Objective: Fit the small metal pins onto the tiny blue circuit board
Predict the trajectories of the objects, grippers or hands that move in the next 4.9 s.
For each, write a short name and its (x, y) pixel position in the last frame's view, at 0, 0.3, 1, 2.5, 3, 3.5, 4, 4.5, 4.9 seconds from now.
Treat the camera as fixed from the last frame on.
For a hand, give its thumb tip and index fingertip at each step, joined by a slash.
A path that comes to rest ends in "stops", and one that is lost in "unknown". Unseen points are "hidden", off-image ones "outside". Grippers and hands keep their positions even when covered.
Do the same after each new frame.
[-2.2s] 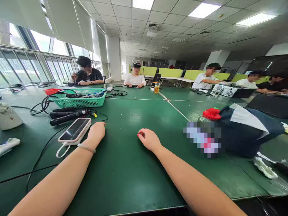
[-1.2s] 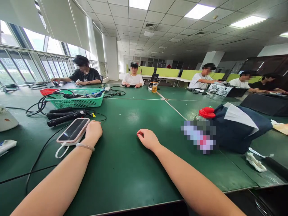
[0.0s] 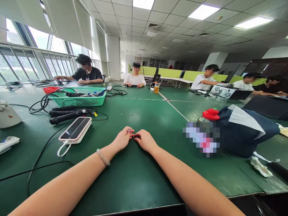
left hand: (131, 131)/(133, 132) (130, 132)/(133, 132) (132, 134)/(135, 131) (135, 139)/(140, 131) (129, 131)/(133, 127) (127, 131)/(130, 129) (129, 132)/(133, 133) (131, 134)/(134, 132) (133, 137)/(134, 134)

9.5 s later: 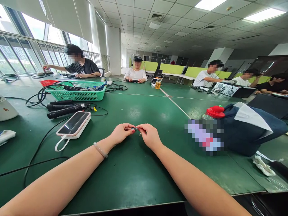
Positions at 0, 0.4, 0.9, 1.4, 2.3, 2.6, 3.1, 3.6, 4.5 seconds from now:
left hand: (135, 131)/(135, 129) (137, 130)/(137, 128) (137, 129)/(137, 128) (136, 128)/(136, 128) (138, 133)/(138, 131) (138, 134)/(137, 131) (139, 134)/(137, 132) (137, 131)/(138, 130) (107, 124)/(110, 122)
right hand: (139, 129)/(135, 129) (138, 130)/(135, 130) (138, 129)/(136, 129) (140, 135)/(142, 136) (140, 134)/(140, 136) (143, 132)/(142, 134) (139, 130)/(137, 133) (137, 132)/(138, 129) (141, 129)/(141, 132)

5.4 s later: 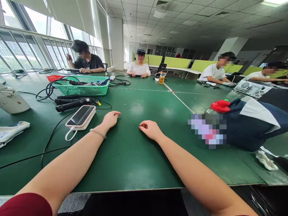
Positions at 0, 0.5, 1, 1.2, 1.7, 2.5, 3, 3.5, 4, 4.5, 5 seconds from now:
left hand: (119, 115)/(121, 115) (135, 120)/(138, 120) (135, 119)/(138, 120) (134, 119)/(136, 119) (137, 124)/(140, 119) (140, 126)/(142, 119) (136, 124)/(139, 119) (135, 123)/(138, 120) (136, 125)/(135, 122) (140, 131)/(136, 125) (139, 128)/(135, 123)
right hand: (140, 127)/(140, 127) (139, 130)/(138, 128) (139, 127)/(138, 127) (135, 130)/(134, 128) (142, 122)/(141, 123) (141, 122)/(142, 125) (140, 129)/(142, 130) (142, 128)/(140, 130) (139, 129)/(140, 130) (139, 124)/(139, 127) (142, 123)/(140, 125)

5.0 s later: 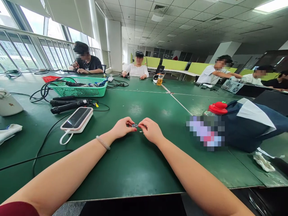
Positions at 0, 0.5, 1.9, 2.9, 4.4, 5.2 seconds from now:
right hand: (140, 126)/(139, 127) (136, 130)/(137, 131) (137, 125)/(136, 126) (137, 126)/(137, 126) (143, 126)/(141, 128) (138, 126)/(136, 128)

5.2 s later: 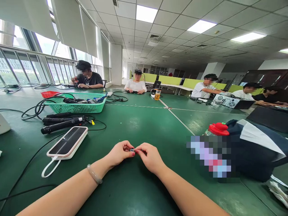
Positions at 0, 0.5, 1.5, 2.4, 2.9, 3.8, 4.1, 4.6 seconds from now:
tiny blue circuit board: (133, 150) (132, 146) (129, 145) (131, 147) (132, 149) (134, 149) stops
left hand: (137, 154)/(133, 150) (135, 147)/(131, 146) (134, 147)/(132, 142) (135, 150)/(134, 145) (136, 153)/(136, 149) (137, 151)/(136, 147) stops
right hand: (138, 150)/(135, 152) (144, 159)/(142, 157) (130, 156)/(127, 157) (137, 149)/(133, 149) (137, 150)/(135, 150) stops

